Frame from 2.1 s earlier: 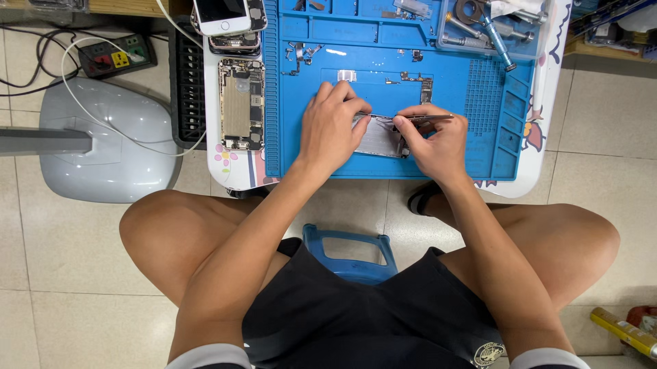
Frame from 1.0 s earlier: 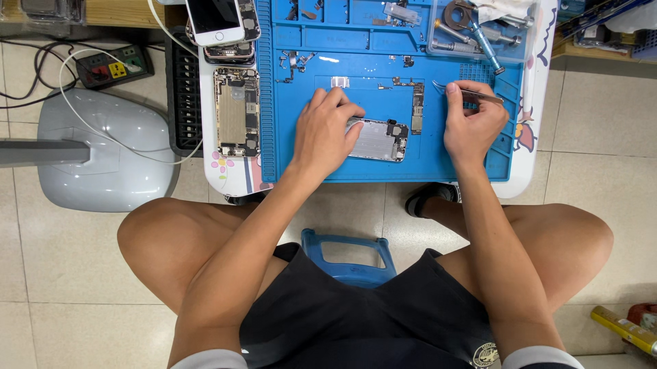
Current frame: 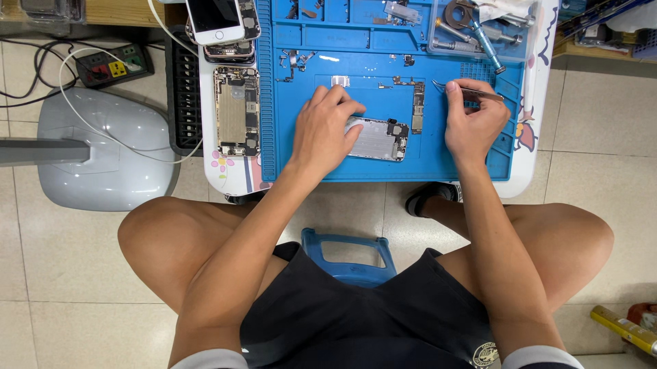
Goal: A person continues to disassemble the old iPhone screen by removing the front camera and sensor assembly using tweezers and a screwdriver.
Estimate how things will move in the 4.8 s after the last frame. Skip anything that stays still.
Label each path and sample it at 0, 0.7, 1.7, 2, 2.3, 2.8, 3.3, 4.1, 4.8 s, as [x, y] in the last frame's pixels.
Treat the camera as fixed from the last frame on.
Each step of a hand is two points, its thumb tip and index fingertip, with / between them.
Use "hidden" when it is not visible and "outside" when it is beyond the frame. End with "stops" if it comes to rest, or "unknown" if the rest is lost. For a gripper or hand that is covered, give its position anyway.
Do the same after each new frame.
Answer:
metal tweezers: [468, 91] [466, 94] [436, 114] [453, 107] [474, 101] [462, 98] [444, 88] stops
blue precision screwdriver: [486, 44] [486, 44] [486, 44] [486, 44] [486, 44] [486, 44] [484, 43] [474, 89] [456, 108]
left hand: [357, 128]/[361, 114] [357, 128]/[361, 113] [382, 116]/[392, 117] [378, 113]/[386, 113] [383, 113]/[390, 110] [385, 115]/[391, 111] [390, 119]/[388, 117] [388, 118]/[388, 115] [388, 119]/[394, 117]
right hand: [455, 81]/[452, 82] [454, 82]/[451, 84] [414, 110]/[408, 113] [426, 106]/[424, 109] [457, 91]/[457, 77] [448, 114]/[446, 90] [479, 69]/[501, 44] [473, 78]/[475, 84] [460, 104]/[449, 106]

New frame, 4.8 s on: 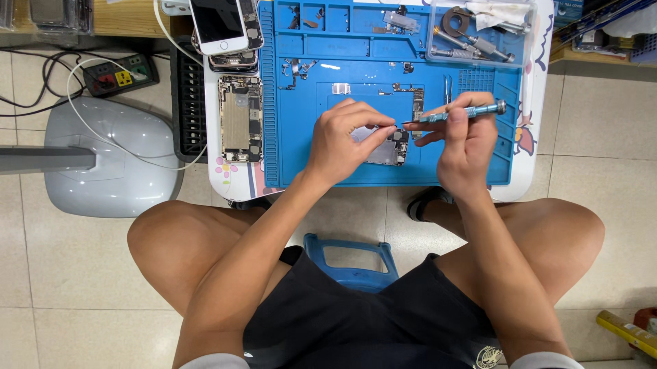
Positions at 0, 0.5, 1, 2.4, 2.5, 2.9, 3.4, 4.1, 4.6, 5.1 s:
blue precision screwdriver: [455, 114] [442, 119] [442, 119] [442, 115] [442, 115] [443, 114] [438, 112] [394, 114] stops
left hand: [389, 126]/[395, 123] [389, 127]/[394, 126] [388, 128]/[394, 127] [388, 127]/[396, 125] [388, 127]/[396, 125] [389, 126]/[397, 123] [386, 127]/[387, 116] [360, 139]/[363, 125] stops
right hand: [459, 110]/[448, 112] [440, 114]/[434, 114] [442, 115]/[436, 114] [442, 111]/[434, 111] [441, 110]/[435, 110] [440, 110]/[433, 110] [442, 106]/[434, 106] [387, 109]/[389, 114] [385, 110]/[387, 113] [383, 113]/[387, 115]

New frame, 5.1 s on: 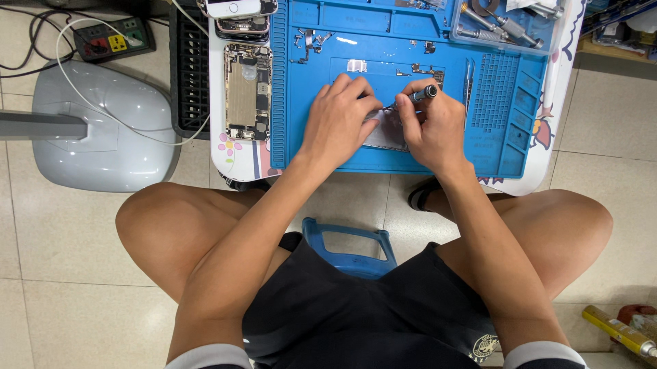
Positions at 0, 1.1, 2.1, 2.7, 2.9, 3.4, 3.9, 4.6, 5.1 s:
blue precision screwdriver: [413, 98] [408, 98] [400, 98] stops
left hand: [374, 121]/[376, 111] [386, 144]/[388, 115] [397, 157]/[388, 110] stops
right hand: [402, 95]/[406, 98] [389, 93]/[395, 94] [397, 84]/[398, 90] [404, 86]/[398, 86] [395, 84]/[399, 85] [406, 88]/[399, 85] [402, 83]/[397, 84] [404, 84]/[399, 88] [397, 81]/[400, 84]

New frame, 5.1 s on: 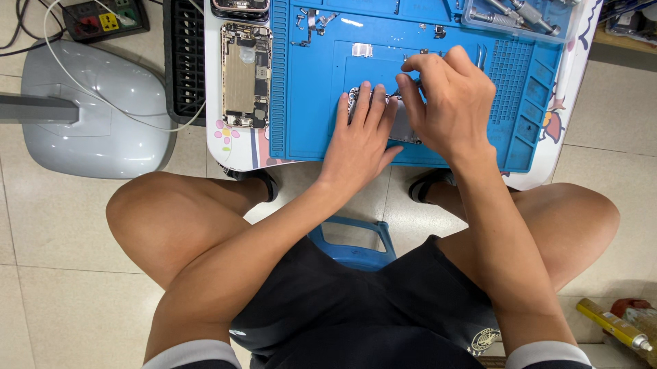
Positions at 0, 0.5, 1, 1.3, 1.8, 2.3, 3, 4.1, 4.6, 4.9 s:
blue precision screwdriver: [403, 87] [404, 89] [402, 89] [403, 88] [404, 89] [407, 89] [405, 90] [432, 97] stops
right hand: [406, 66]/[409, 70] [418, 73]/[411, 68] [409, 70]/[406, 76] [417, 76]/[410, 68] [415, 75]/[407, 69] [415, 68]/[412, 65] [406, 72]/[407, 71] [440, 82]/[439, 83] stops

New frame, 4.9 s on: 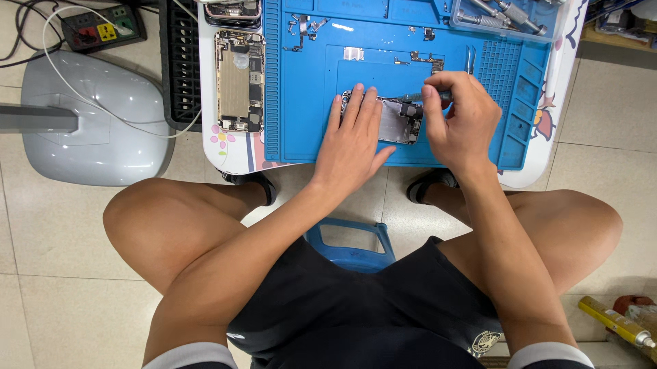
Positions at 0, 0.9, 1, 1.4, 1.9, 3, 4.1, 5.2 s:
metal tweezers: [470, 64] [470, 64] [470, 64] [470, 64] [470, 64] [502, 69] [505, 77] hidden
blue precision screwdriver: [420, 97] [522, 28] [526, 23] [523, 14] [515, 8] [517, 13] stops
left hand: [396, 150]/[379, 105] [397, 148]/[384, 99] [397, 148]/[385, 99] [395, 150]/[386, 99] [394, 148]/[383, 101] [375, 138]/[380, 98] [369, 133]/[375, 88] [368, 131]/[376, 84]
right hand: [428, 82]/[428, 85] [526, 34]/[529, 28] [529, 28]/[534, 20] [528, 23]/[529, 11] [545, 27]/[530, 1] [474, 74]/[487, 83] [471, 95]/[482, 98] [447, 103]/[446, 69]

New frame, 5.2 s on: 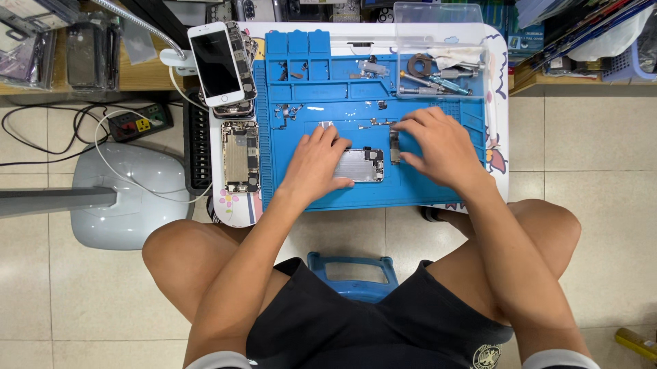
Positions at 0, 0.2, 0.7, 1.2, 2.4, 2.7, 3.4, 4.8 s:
metal tweezers: hidden hidden hidden hidden [427, 136] [423, 136] [388, 125] [380, 136]
phone logic board: [394, 141] [395, 138] [394, 137] [397, 147] [356, 123] [335, 127] [327, 123] [328, 130]
left hand: [346, 182]/[346, 146] [347, 184]/[347, 147] [347, 184]/[348, 148] [364, 178]/[362, 155] [352, 124]/[364, 126] [334, 121]/[344, 114] [330, 119]/[340, 110] [352, 131]/[345, 120]
right hand: [402, 154]/[397, 130] [402, 156]/[392, 117] [397, 159]/[389, 119] [401, 146]/[399, 145] [424, 143]/[438, 140] [428, 144]/[430, 140] [387, 126]/[385, 123] [382, 128]/[383, 134]

